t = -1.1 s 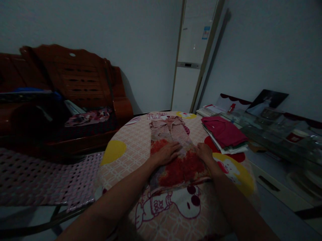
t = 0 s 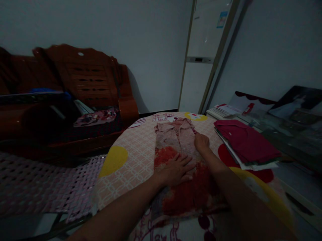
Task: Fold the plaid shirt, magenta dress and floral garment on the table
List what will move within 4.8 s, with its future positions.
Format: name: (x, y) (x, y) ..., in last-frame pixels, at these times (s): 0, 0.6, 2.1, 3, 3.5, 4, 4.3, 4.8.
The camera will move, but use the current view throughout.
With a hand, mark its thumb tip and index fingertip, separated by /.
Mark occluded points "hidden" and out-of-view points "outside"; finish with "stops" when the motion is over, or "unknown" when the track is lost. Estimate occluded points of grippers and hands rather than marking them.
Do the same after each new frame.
left hand: (193, 180)/(197, 165) (194, 181)/(198, 166) (156, 146)/(156, 147) (158, 137)/(156, 137) (156, 132)/(153, 132) (167, 143)/(166, 140) (175, 142)/(177, 138) (184, 150)/(184, 142)
right hand: (196, 137)/(196, 138) (191, 150)/(190, 145) (161, 200)/(160, 202) (155, 208)/(153, 210) (154, 209)/(153, 210) (171, 174)/(169, 176) (196, 167)/(194, 158) (196, 170)/(194, 160)

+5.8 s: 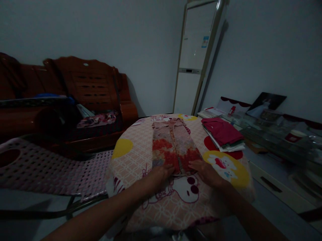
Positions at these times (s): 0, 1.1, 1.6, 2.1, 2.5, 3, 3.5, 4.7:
pink and red floral garment: (174, 145) (172, 134) (176, 146) (177, 151) (177, 154) stops
left hand: (167, 176)/(177, 172) (165, 148)/(169, 147) (167, 162)/(170, 163) (154, 127)/(155, 130) (162, 130)/(161, 131) (160, 125)/(159, 124) (156, 127)/(156, 125) (156, 126)/(156, 126)
right hand: (199, 171)/(188, 167) (188, 146)/(184, 147) (194, 162)/(196, 164) (191, 137)/(191, 139) (186, 129)/(188, 127) (188, 127)/(186, 127) (187, 127)/(186, 128) (185, 127)/(183, 127)

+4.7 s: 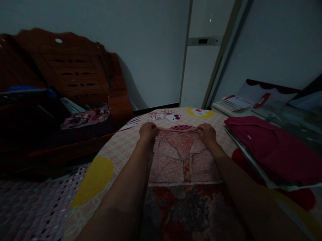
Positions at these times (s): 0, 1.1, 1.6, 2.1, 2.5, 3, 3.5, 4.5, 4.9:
left hand: (156, 129)/(156, 128) (160, 128)/(165, 127) (156, 128)/(153, 127) (157, 128)/(159, 128) (155, 130)/(159, 128) (155, 131)/(159, 130) (154, 126)/(157, 125) (158, 128)/(161, 124) (157, 126)/(161, 124)
right hand: (198, 130)/(196, 130) (201, 126)/(199, 122) (186, 139)/(181, 138) (172, 153)/(169, 150) (176, 142)/(181, 144) (181, 141)/(178, 139) (186, 141)/(187, 142) (188, 139)/(188, 140) (188, 139)/(188, 140)

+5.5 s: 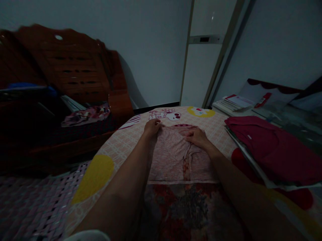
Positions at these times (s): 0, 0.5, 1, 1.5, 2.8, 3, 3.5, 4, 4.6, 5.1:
left hand: (161, 124)/(160, 123) (157, 122)/(158, 123) (157, 127)/(160, 123) (187, 129)/(189, 131) (190, 136)/(195, 134) (188, 133)/(193, 131) (190, 126)/(189, 129) (176, 131)/(177, 127) stops
right hand: (186, 139)/(186, 140) (185, 136)/(186, 139) (188, 135)/(188, 136) (205, 126)/(205, 131) (199, 136)/(201, 137) (201, 132)/(202, 132) (193, 126)/(193, 125) unknown

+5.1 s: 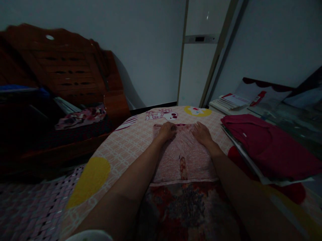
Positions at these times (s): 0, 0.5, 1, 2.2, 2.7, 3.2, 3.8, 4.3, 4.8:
pink and red floral garment: (184, 181) (183, 180) (182, 180) (182, 179) (183, 175) (184, 177) (184, 177) (184, 179) (179, 161)
left hand: (174, 130)/(175, 126) (168, 128)/(173, 127) (173, 128)/(174, 127) (152, 120)/(152, 117) (173, 152)/(175, 152) (177, 187)/(175, 178) (178, 185)/(176, 183) (180, 180)/(179, 180) (173, 136)/(172, 136)
right hand: (192, 131)/(192, 126) (184, 135)/(182, 130) (183, 135)/(182, 129) (197, 127)/(196, 123) (206, 145)/(199, 142) (201, 176)/(197, 168) (204, 185)/(205, 182) (198, 180)/(197, 177) (190, 138)/(187, 135)

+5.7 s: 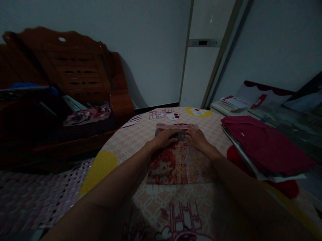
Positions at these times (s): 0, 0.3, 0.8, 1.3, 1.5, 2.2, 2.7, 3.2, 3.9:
pink and red floral garment: (180, 153) (180, 151) (181, 150) (181, 150) (182, 151) (180, 155) (180, 154) (183, 153) (185, 162)
left hand: (176, 139)/(180, 134) (173, 139)/(174, 131) (166, 145)/(167, 136) (165, 139)/(166, 132) (164, 131)/(166, 128) (163, 127)/(159, 126) (160, 127)/(158, 127) (157, 129)/(159, 127) (162, 166)/(164, 165)
right hand: (186, 136)/(183, 134) (189, 139)/(188, 132) (200, 154)/(198, 144) (198, 151)/(195, 142) (194, 142)/(191, 136) (192, 128)/(194, 128) (196, 126)/(195, 125) (205, 133)/(207, 131) (213, 158)/(212, 158)

